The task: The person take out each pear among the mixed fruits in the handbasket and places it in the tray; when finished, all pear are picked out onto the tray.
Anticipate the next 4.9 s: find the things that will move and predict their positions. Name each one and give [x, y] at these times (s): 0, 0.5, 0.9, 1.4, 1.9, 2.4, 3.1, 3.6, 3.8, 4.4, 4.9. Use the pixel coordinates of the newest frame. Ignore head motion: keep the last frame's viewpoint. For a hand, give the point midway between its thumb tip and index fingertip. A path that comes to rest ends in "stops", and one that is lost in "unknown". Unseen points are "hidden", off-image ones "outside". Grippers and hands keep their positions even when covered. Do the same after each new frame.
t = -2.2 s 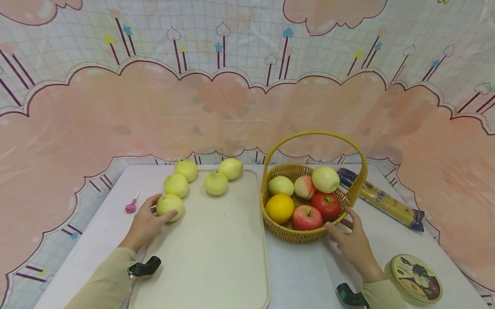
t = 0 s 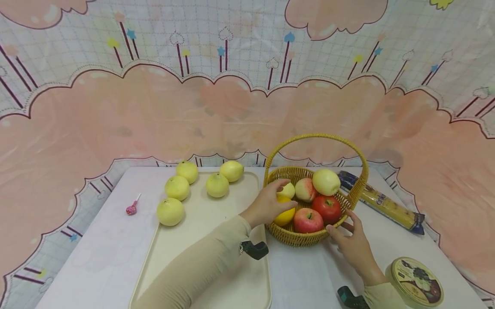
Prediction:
left hand: [289, 191] [303, 176] [318, 178] [318, 177] [323, 180] [321, 180] [323, 186] [320, 185] [321, 184] [323, 184] [326, 186]

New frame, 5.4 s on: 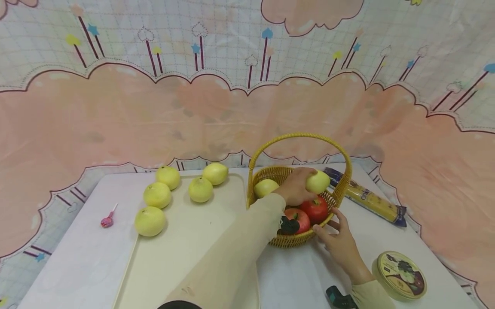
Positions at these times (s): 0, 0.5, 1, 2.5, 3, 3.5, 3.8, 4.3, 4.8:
pale yellow-green pear: [317, 182] [317, 181] [315, 182] [292, 202] [279, 210] [248, 217] [227, 216] [201, 218] [197, 222]
left hand: [312, 183] [312, 183] [311, 178] [290, 201] [276, 208] [244, 216] [222, 216] [197, 217] [192, 219]

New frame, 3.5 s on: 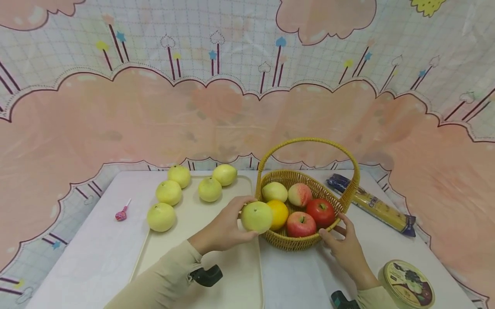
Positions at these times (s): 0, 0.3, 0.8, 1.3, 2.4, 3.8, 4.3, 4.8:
pale yellow-green pear: [256, 217] [235, 216] [210, 216] [206, 220] [207, 209] stops
left hand: [252, 216] [230, 215] [206, 215] [201, 217] [201, 206] [200, 201] [234, 203] [269, 201]

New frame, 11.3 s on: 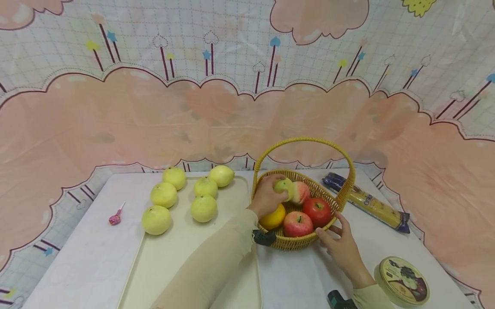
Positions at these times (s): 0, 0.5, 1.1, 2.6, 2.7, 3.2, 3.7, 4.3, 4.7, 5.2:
pale yellow-green pear: [284, 189] [287, 191] [295, 197] [296, 196] [295, 195] [289, 198] [271, 211] [215, 222] [188, 234] [182, 237]
left hand: [281, 185] [284, 187] [287, 191] [294, 192] [292, 192] [284, 197] [265, 209] [209, 222] [183, 234] [178, 236]

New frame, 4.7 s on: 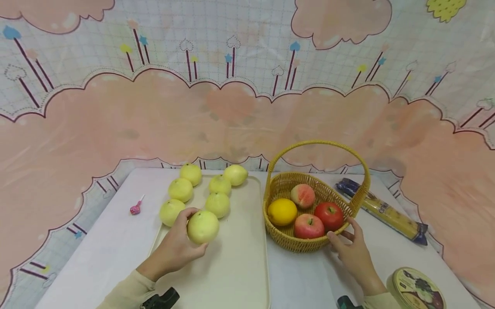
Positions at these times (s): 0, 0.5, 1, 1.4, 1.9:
left hand: [198, 227] [193, 229] [191, 228] [192, 223] [191, 219]

